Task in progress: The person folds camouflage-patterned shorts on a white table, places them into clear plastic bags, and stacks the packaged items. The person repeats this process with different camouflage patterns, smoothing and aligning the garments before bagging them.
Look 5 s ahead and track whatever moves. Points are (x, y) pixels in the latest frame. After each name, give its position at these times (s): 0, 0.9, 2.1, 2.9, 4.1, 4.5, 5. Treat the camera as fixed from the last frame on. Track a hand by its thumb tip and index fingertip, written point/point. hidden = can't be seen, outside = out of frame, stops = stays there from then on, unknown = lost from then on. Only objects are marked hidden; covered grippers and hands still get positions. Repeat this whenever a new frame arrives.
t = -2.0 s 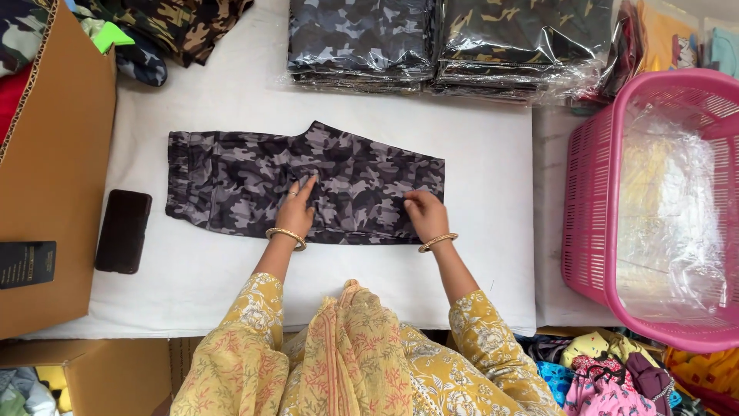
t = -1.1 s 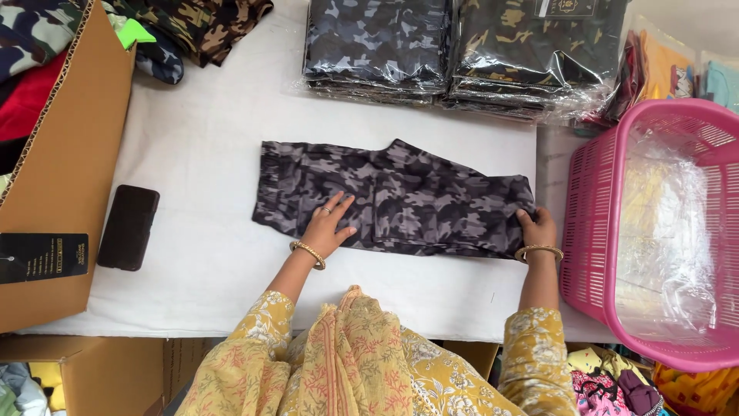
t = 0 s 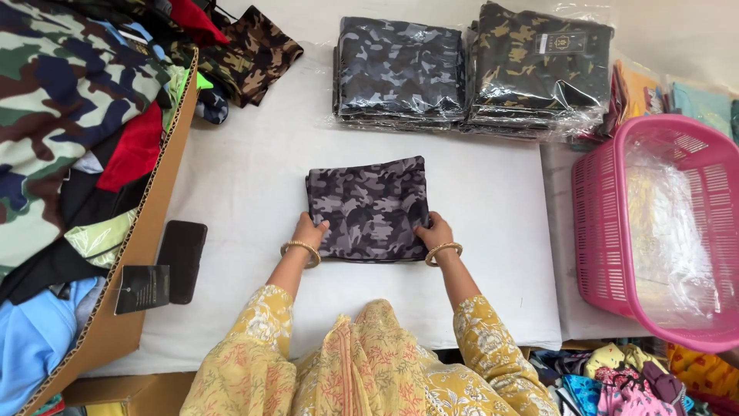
grey-purple camouflage pants: (369, 211) (368, 233) (384, 215) (376, 222) (396, 217) stops
clear plastic bag: hidden hidden hidden hidden (364, 205) (417, 231) (328, 190)
left hand: (328, 224)/(313, 219) (400, 298)/(417, 276) (345, 244)/(332, 230) (346, 256)/(334, 250) (345, 250)/(343, 243) (379, 261)/(381, 263) (297, 235)/(297, 226)
right hand: (417, 227)/(425, 216) (423, 167)/(424, 167) (427, 263)/(427, 251) (598, 275)/(601, 256) (391, 302)/(384, 283) (442, 242)/(448, 230) (533, 233)/(531, 223)

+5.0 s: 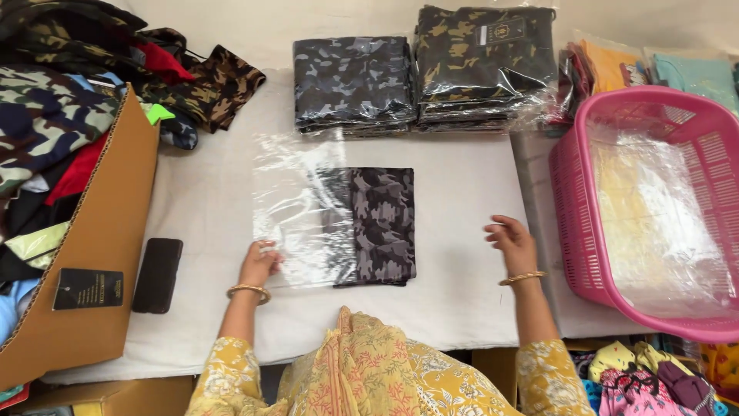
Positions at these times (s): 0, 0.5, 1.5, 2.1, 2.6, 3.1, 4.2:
grey-purple camouflage pants: (369, 225) (369, 225) (369, 225) (369, 225) (368, 225) (406, 246) (458, 256)
clear plastic bag: (303, 210) (228, 212) (195, 248) (183, 251) stops
clear plastic bag: hidden hidden (642, 174) (339, 221) (323, 207) (316, 215) (314, 209)
left hand: (273, 254)/(274, 246) (279, 254)/(260, 233) (241, 287)/(226, 285) (293, 254)/(284, 239) (364, 279)/(363, 252) (370, 296)/(366, 299) (340, 262)/(338, 246)
right hand: (496, 228)/(495, 219) (623, 239)/(647, 223) (616, 220)/(615, 216) (396, 251)/(395, 238) (389, 237)/(399, 233) (438, 258)/(453, 240) (462, 265)/(468, 261)

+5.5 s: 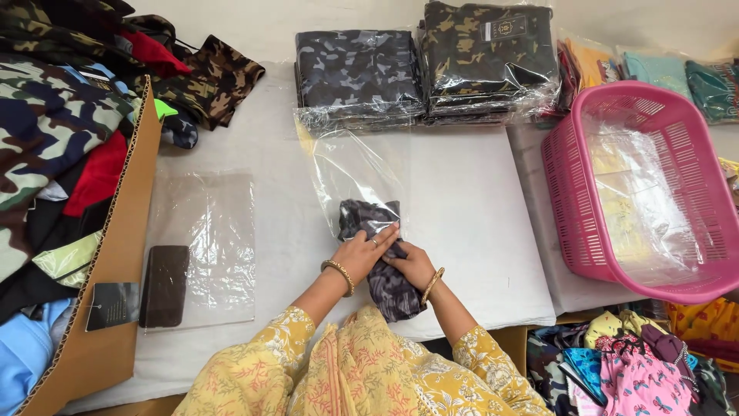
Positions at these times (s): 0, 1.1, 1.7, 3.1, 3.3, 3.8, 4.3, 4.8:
grey-purple camouflage pants: (381, 257) (387, 221) (387, 230) (390, 214) (390, 214) (392, 209) (387, 202) (381, 202)
clear plastic bag: (356, 176) (387, 204) (383, 202) (384, 207) (384, 211) (384, 207) (384, 195) (380, 198)
left hand: (361, 247)/(395, 226) (381, 284)/(372, 232) (384, 246)/(390, 219) (377, 288)/(376, 243) (381, 279)/(359, 243) (368, 273)/(360, 252) (370, 267)/(365, 247) (364, 270)/(359, 253)
right hand: (387, 263)/(389, 256) (397, 243)/(400, 221) (400, 246)/(393, 235) (399, 233)/(411, 214) (375, 227)/(379, 205) (344, 196)/(346, 188) (350, 176)/(350, 167) (334, 183)/(328, 163)

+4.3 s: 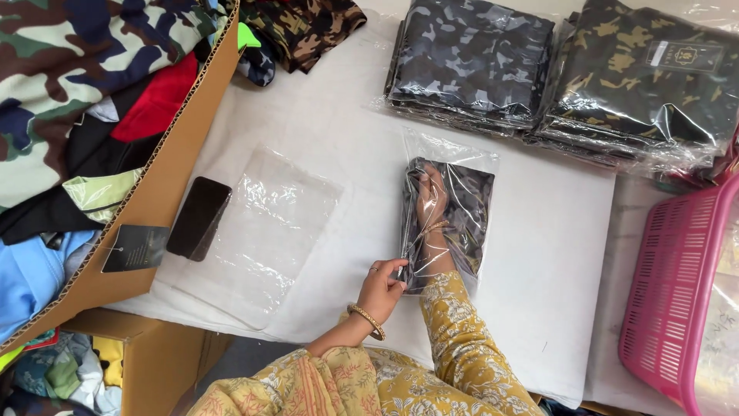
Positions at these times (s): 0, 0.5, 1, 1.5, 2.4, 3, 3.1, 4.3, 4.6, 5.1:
grey-purple camouflage pants: (448, 222) (441, 219) (446, 221) (441, 216) (474, 235) (433, 234) (432, 235) (430, 227) (431, 223) (428, 220)
clear plastic bag: (448, 210) (443, 211) (445, 220) (436, 224) (474, 236) (430, 237) (430, 239) (435, 235) (434, 227) (427, 226)
left hand: (401, 285)/(405, 263) (394, 285)/(397, 265) (383, 291)/(385, 269) (392, 286)/(384, 267) (525, 338)/(519, 290) (404, 315)/(424, 283) (408, 306)/(426, 275) (450, 302)/(461, 278) (431, 306)/(436, 272) (402, 296)/(393, 253)
right hand: (420, 176)/(424, 166) (399, 178)/(402, 153) (423, 289)/(429, 265) (418, 280)/(426, 246) (431, 286)/(434, 268) (452, 305)/(445, 296) (445, 308)/(441, 294) (439, 205)/(457, 188) (441, 189)/(460, 175) (432, 181)/(457, 160)

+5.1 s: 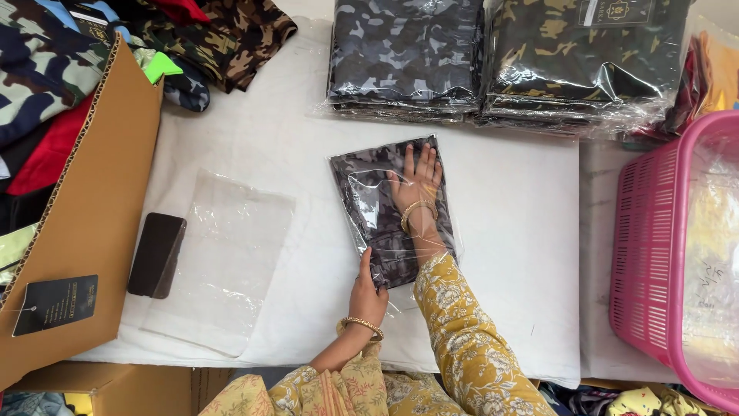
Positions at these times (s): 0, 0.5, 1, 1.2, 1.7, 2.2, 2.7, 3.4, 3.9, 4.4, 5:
grey-purple camouflage pants: (394, 210) (395, 213) (400, 216) (398, 225) (399, 245) (409, 225) (408, 224) (401, 220) (399, 189) (429, 47) (415, 40)
clear plastic bag: (395, 216) (399, 222) (404, 231) (402, 240) (401, 254) (411, 234) (411, 228) (402, 228) (400, 196) (430, 47) (416, 38)
left hand: (381, 292)/(364, 249) (374, 282)/(350, 250) (349, 302)/(363, 278) (355, 311)/(374, 298) (349, 312)/(352, 308) (352, 283)/(348, 283) (357, 265)/(350, 266) (379, 276)/(392, 262) (345, 264)/(347, 247) (329, 170)/(325, 139) (362, 84)/(353, 58)
right hand: (394, 170)/(415, 145) (395, 257)/(414, 231) (460, 319)/(453, 301) (464, 301)/(452, 292) (439, 328)/(432, 322) (441, 298)/(440, 299) (444, 277)/(449, 282) (456, 271)/(464, 268) (432, 220)/(439, 204) (483, 60)/(486, 67) (468, 66)/(503, 43)

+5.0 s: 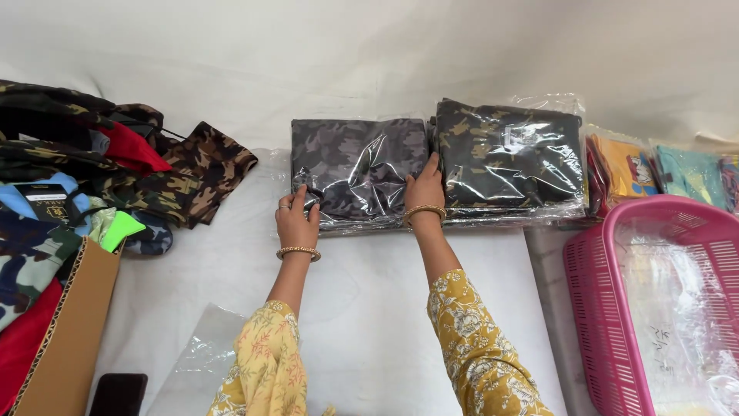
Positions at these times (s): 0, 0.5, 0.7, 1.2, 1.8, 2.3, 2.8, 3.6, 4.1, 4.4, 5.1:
grey-purple camouflage pants: (359, 168) (360, 167) (361, 176) (366, 190) stops
clear plastic bag: (202, 364) (202, 364) (202, 364) (211, 383) (320, 363) (169, 384) outside stops
clear plastic bag: (359, 169) (360, 168) (361, 177) (366, 193) stops
navy, green and white camouflage pants: (29, 272) (29, 272) (29, 272) (29, 272) (29, 272) (29, 272) outside (391, 373) (574, 332) (378, 321) (439, 321)
left hand: (318, 207)/(306, 186) (318, 209)/(309, 188) (317, 221)/(306, 196) (273, 411)/(240, 394) outside/(338, 385) (206, 406)/(194, 378) outside outside (281, 414)/(285, 383) (256, 379)/(273, 373) (294, 388)/(278, 358)
right hand: (409, 179)/(435, 157) (394, 173)/(410, 148) (397, 177)/(413, 153) outside/(398, 394) outside/(384, 397) outside/(387, 405) outside/(391, 412) (534, 415)/(528, 387) outside outside (646, 376)/(665, 356)

